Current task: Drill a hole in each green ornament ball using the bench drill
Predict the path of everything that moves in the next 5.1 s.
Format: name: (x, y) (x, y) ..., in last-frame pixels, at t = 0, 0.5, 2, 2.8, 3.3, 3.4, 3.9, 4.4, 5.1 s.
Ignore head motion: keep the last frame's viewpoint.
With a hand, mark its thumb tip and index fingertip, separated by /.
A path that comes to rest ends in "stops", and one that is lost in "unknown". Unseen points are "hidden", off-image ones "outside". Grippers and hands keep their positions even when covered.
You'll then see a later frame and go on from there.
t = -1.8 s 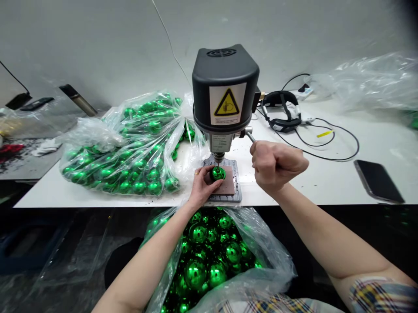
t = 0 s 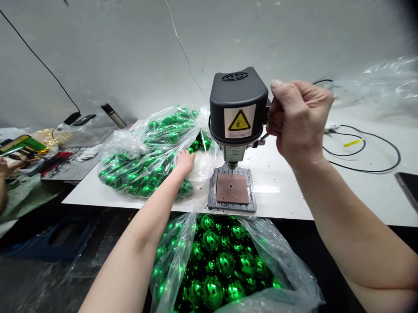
shiny green ornament ball: hidden (209, 167) (232, 182) (232, 181) (233, 181) (233, 182) (229, 181) (225, 283) hidden
drill feed lever with red knob: (265, 136) (266, 136) (268, 133) (265, 142) (265, 147) (265, 148) (265, 135) (269, 122) (277, 111)
left hand: (198, 161)/(198, 156) (204, 163)/(207, 163) (238, 188)/(235, 173) (237, 189)/(233, 172) (237, 189)/(230, 177) (237, 189)/(229, 177) (234, 186)/(223, 176) (218, 299)/(224, 266) unknown
right hand: (275, 85)/(276, 115) (273, 75)/(277, 114) (276, 57)/(279, 105) (277, 112)/(279, 148) (267, 155)/(279, 179) (267, 160)/(280, 182) (279, 80)/(274, 113) (277, 74)/(278, 94) outside/(195, 275)

